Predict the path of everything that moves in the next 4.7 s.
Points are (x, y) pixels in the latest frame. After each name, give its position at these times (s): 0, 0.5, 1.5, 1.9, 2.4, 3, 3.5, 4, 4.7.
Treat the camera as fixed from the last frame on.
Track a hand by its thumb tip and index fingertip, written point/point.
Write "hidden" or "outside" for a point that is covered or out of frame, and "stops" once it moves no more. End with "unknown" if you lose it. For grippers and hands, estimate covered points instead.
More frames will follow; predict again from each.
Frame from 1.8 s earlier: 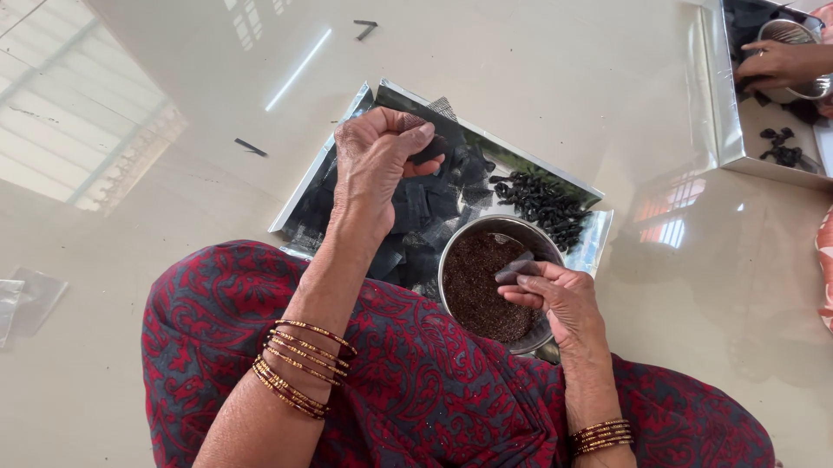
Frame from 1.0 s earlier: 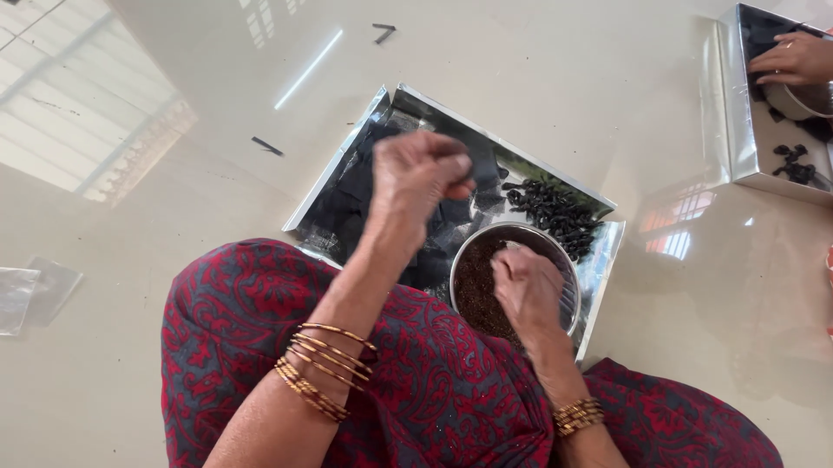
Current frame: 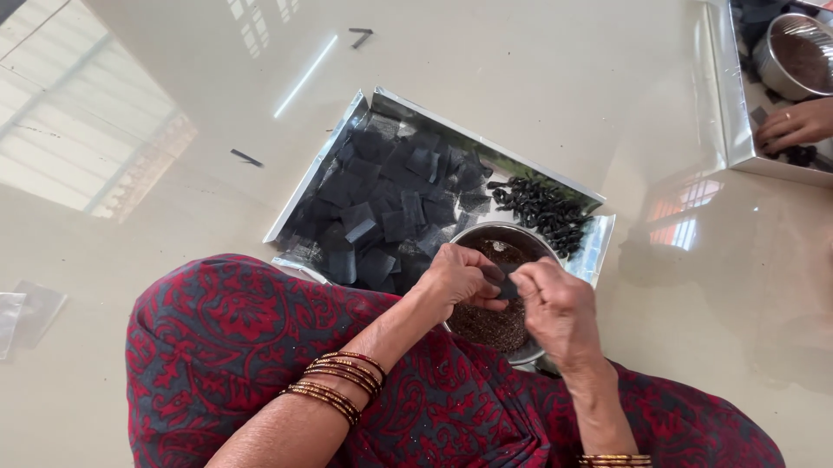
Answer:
right hand: (517, 274)/(517, 278) (504, 281)/(505, 273) (512, 306)/(517, 314) (511, 280)/(519, 280) (516, 282)/(525, 281) (520, 290)/(517, 287) (511, 293)/(510, 291) (517, 295)/(513, 289) (527, 290)/(522, 284)

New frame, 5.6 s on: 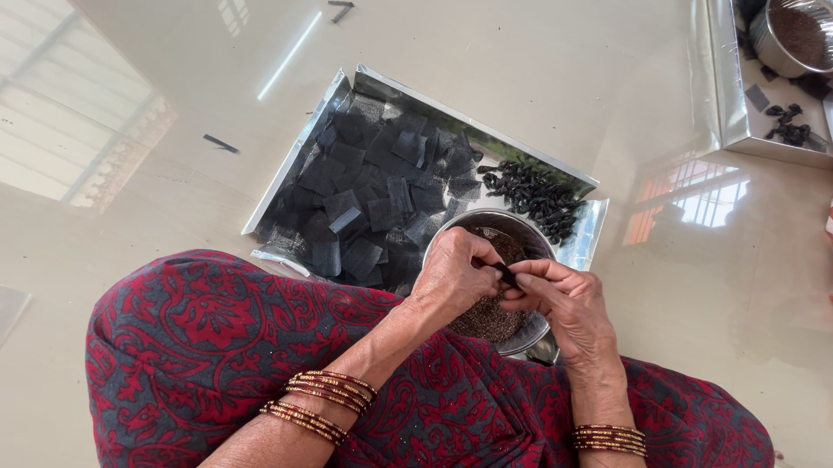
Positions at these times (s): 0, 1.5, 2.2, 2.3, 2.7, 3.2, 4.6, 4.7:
left hand: (496, 273)/(499, 267) (494, 282)/(487, 270) (504, 292)/(491, 273) (507, 293)/(494, 266) (511, 290)/(501, 263) (489, 273)/(495, 258) (504, 291)/(507, 267) (509, 291)/(510, 267)
right hand: (521, 277)/(513, 266) (504, 288)/(499, 271) (507, 291)/(502, 276) (508, 293)/(503, 275) (508, 289)/(508, 265) (506, 290)/(503, 273) (510, 278)/(512, 268) (513, 275)/(514, 267)

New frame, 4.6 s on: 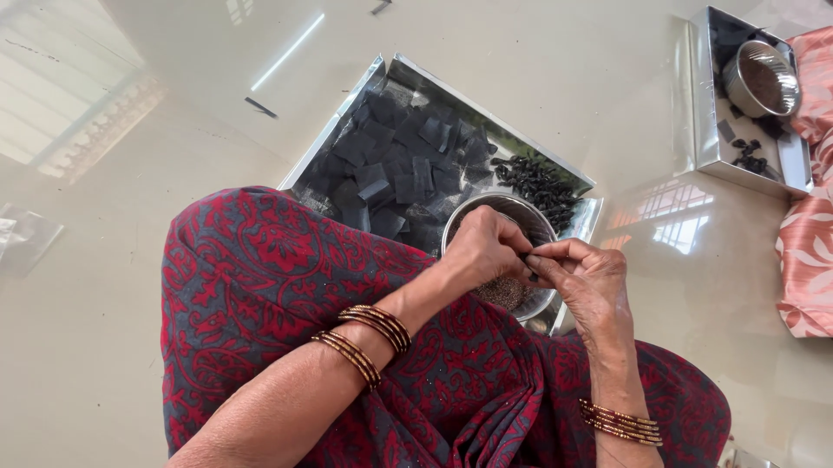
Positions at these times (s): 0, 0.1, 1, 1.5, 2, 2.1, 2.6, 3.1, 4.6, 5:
black mesh square: (526, 259) (527, 257) (559, 255) (553, 260) (556, 255) (555, 257) (565, 262) (579, 267) (585, 317) (567, 304)
left hand: (524, 272)/(528, 251) (530, 272)/(532, 250) (549, 260)/(557, 250) (547, 259)/(546, 257) (551, 261)/(555, 250) (549, 261)/(554, 251) (554, 262)/(553, 261) (561, 277)/(564, 274) (577, 314)/(580, 310) (559, 302)/(566, 299)
right hand: (532, 259)/(534, 251) (535, 257)/(536, 250) (566, 252)/(565, 247) (553, 270)/(548, 256) (561, 260)/(560, 253) (561, 262)/(559, 255) (567, 270)/(567, 266) (598, 272)/(587, 272) (599, 351)/(588, 315) (576, 305)/(566, 320)

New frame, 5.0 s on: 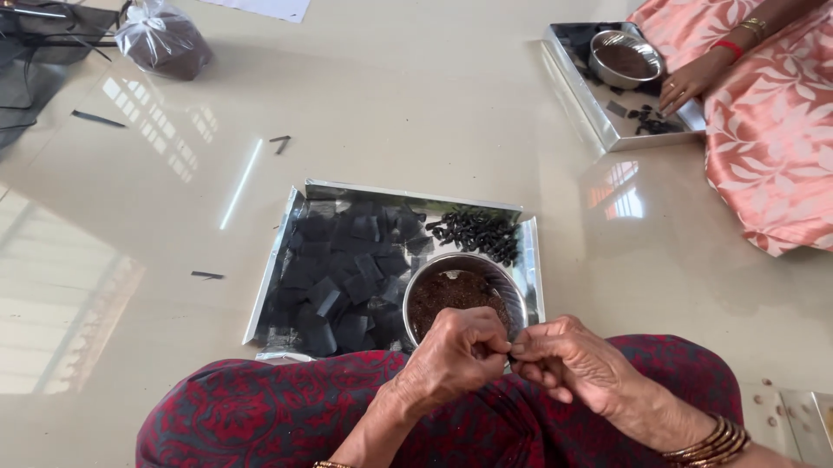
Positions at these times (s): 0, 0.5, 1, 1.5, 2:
black mesh square: (512, 351) (504, 348) (485, 333) (508, 374) (506, 361)
left hand: (498, 356)/(503, 350) (495, 355)/(495, 348) (475, 342)/(473, 343) (494, 380)/(495, 377) (491, 367)/(488, 368)
right hand: (523, 346)/(524, 363) (512, 343)/(524, 368) (515, 374)/(495, 326) (518, 382)/(522, 383) (521, 374)/(510, 351)

